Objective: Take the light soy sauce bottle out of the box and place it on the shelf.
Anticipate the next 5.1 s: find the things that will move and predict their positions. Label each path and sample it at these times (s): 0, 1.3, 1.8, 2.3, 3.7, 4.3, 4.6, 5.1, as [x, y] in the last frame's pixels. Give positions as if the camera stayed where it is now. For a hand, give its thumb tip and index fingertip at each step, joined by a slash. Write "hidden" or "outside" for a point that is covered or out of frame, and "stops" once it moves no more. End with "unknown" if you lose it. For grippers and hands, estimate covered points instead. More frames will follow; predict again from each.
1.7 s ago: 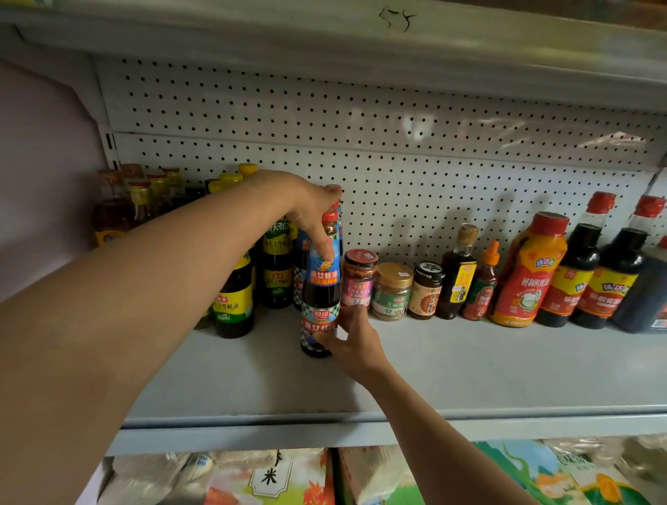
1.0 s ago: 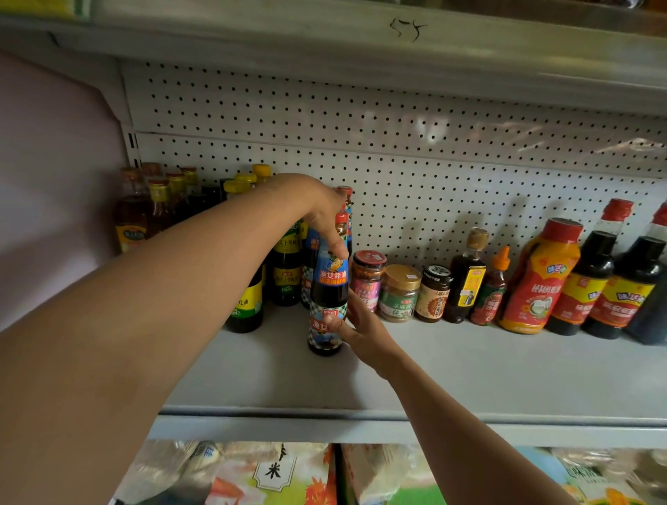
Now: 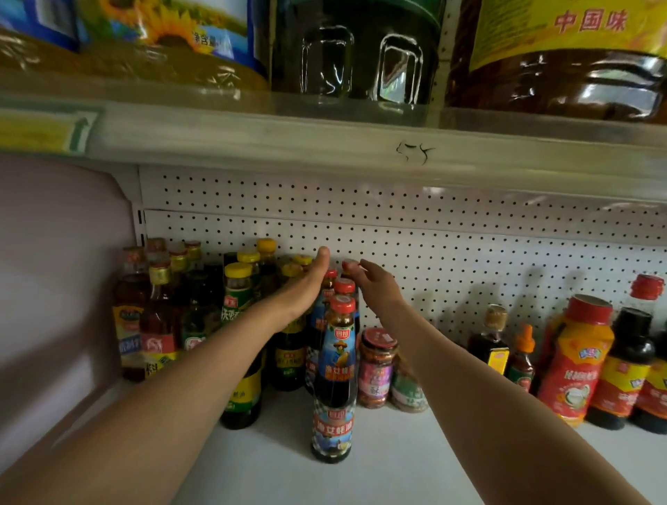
blue-label oyster sauce bottle with red cap: [336, 383] [336, 383] [336, 383] [335, 383] [323, 387] [324, 382] stops
blue-label oyster sauce bottle with red cap: [345, 288] [345, 288] [344, 288] [331, 291] hidden hidden hidden hidden
left hand: [330, 247]/[334, 259] [317, 265]/[326, 257] [320, 285]/[332, 291] [317, 290]/[333, 299] [346, 305]/[348, 287] [348, 304]/[342, 285] [346, 302]/[339, 285] [347, 299]/[338, 292]
right hand: [349, 262]/[360, 261] [358, 252]/[350, 265] [370, 292]/[336, 304] [360, 301]/[326, 312] [317, 421]/[322, 392] [323, 419]/[333, 395] [317, 413]/[326, 394] [322, 411]/[325, 391]

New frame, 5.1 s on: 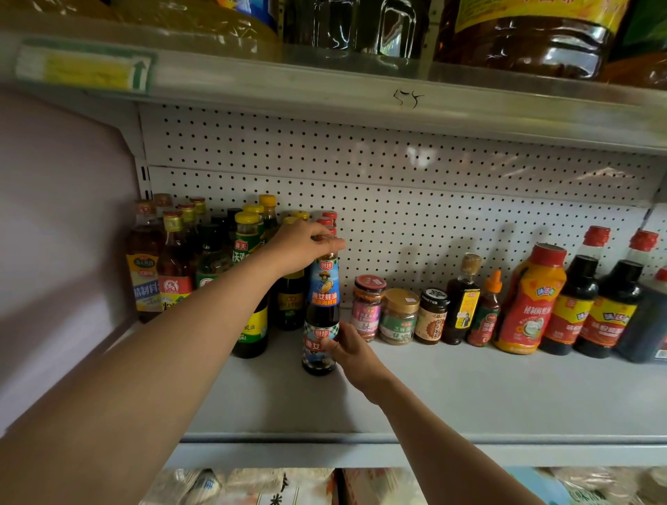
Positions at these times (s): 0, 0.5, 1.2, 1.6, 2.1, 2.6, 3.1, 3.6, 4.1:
blue-label oyster sauce bottle with red cap: [323, 308] [322, 308] [322, 308] [324, 308] [322, 299] [300, 304] stops
left hand: [345, 240]/[336, 238] [334, 251]/[312, 230] [320, 294]/[322, 288] [319, 299]/[325, 291] [332, 301]/[311, 282] [375, 292]/[359, 278] [381, 308]/[370, 271] [374, 303]/[364, 274] [380, 291]/[381, 281]
right hand: [322, 338]/[324, 324] [346, 308]/[341, 308] [345, 296]/[321, 296] [345, 302]/[323, 300] [396, 292]/[369, 300] [396, 282]/[374, 290] [393, 290]/[378, 289] [391, 289]/[382, 284] [404, 304]/[399, 293]

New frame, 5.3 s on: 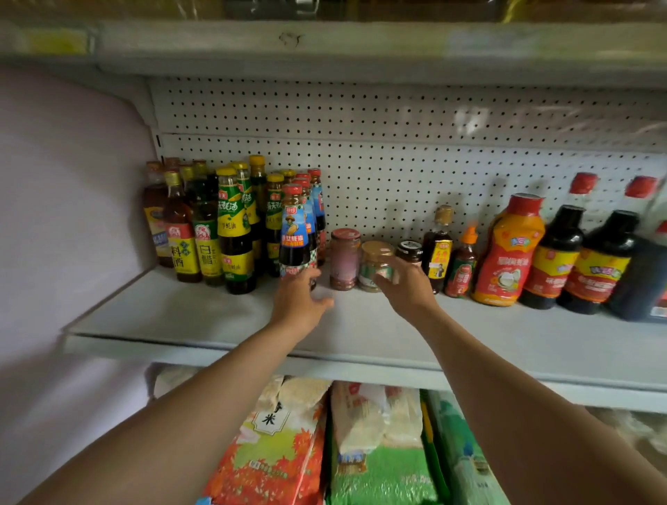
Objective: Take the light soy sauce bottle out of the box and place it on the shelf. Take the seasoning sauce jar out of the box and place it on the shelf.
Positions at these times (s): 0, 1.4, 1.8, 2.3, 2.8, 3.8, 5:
left hand: [331, 299]/[320, 271] outside outside outside outside outside outside
right hand: [375, 276]/[377, 259] outside outside outside outside outside outside

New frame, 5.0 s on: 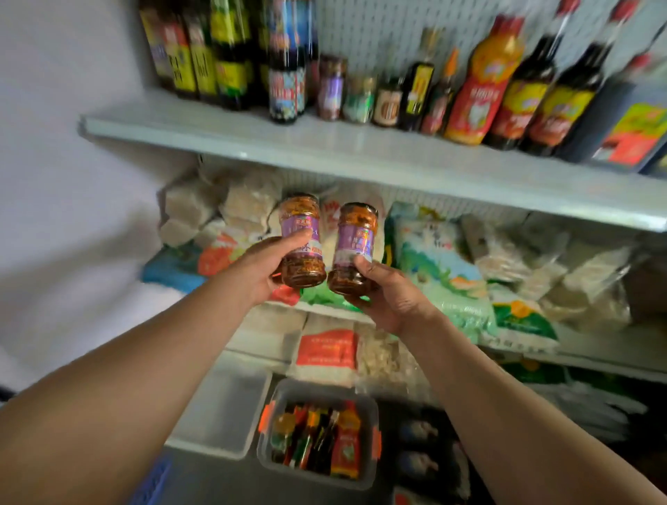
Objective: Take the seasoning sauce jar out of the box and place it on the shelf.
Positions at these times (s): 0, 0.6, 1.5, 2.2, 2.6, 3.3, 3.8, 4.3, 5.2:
purple-label chili sauce jar with red lid: [302, 241] [302, 110] [322, 95] [318, 43] [318, 43] [318, 43] [318, 43] [318, 43] [323, 38]
purple-label chili sauce jar with red lid: [353, 249] [382, 126] [372, 111] [317, 95] stops
left hand: [320, 233]/[311, 243] [319, 110]/[310, 120] [328, 103]/[319, 90] [315, 59]/[317, 50] [317, 64]/[320, 57] [326, 67]/[323, 60] stops
right hand: [354, 262]/[343, 262] [367, 151]/[368, 145] [362, 133]/[369, 119] [315, 125]/[329, 110] [317, 118]/[328, 111] [316, 114]/[330, 108] [315, 115]/[329, 109] [350, 47]/[327, 60] [347, 51]/[326, 63]

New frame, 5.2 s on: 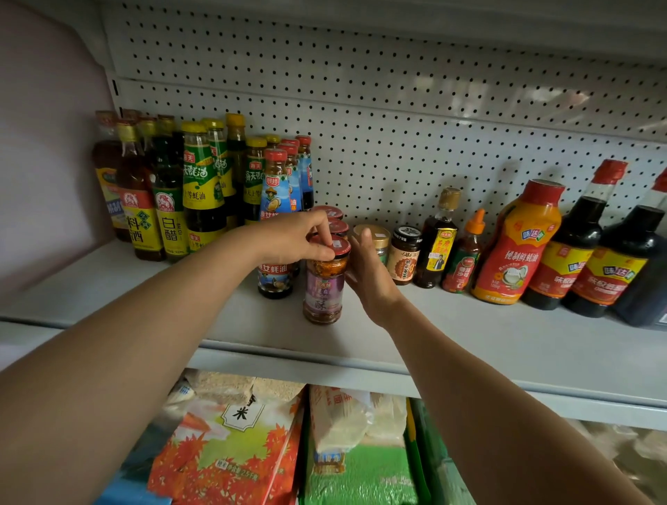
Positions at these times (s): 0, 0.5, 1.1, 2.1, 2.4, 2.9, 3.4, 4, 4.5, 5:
purple-label chili sauce jar with red lid: [325, 281] [323, 279] [322, 279] [322, 270] [321, 267] [321, 262] [320, 256] stops
left hand: [336, 255]/[332, 243] [328, 252]/[332, 227] [326, 260]/[334, 215] [325, 249]/[331, 226] [328, 246]/[328, 220] [328, 238]/[328, 212] [327, 231]/[328, 205] [320, 230]/[329, 204] [323, 228]/[327, 202] [329, 229]/[326, 208]
right hand: [362, 229]/[332, 232] [332, 298]/[326, 280] [319, 295]/[336, 268] [321, 287]/[333, 273] [321, 282]/[335, 269] [319, 275]/[333, 263] [319, 267]/[330, 256] [318, 264]/[329, 253] [319, 261]/[326, 249] [326, 261]/[330, 246]

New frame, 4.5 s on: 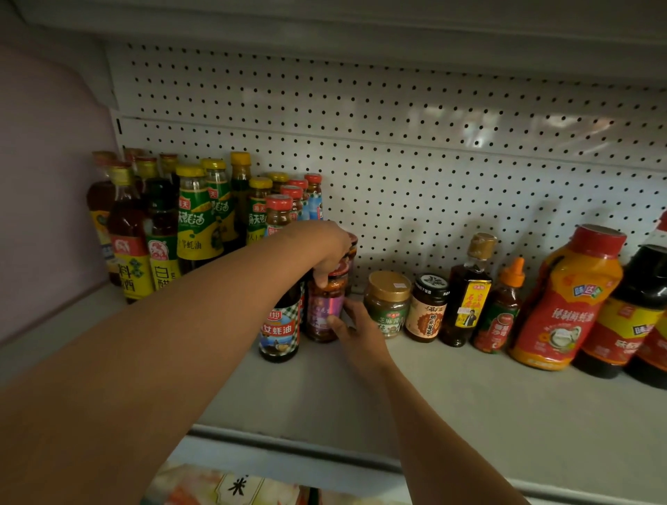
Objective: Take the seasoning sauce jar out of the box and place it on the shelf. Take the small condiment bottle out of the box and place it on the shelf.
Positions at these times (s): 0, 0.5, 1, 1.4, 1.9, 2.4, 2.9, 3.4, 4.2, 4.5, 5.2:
left hand: [333, 280]/[338, 248] [341, 281]/[338, 254] [331, 281]/[336, 250] [357, 294]/[351, 257] [385, 477]/[345, 414] outside outside outside outside outside outside
right hand: [329, 315]/[337, 299] [337, 315]/[342, 295] [330, 327]/[340, 299] [361, 332]/[374, 313] [440, 480]/[453, 413] outside outside outside outside outside outside

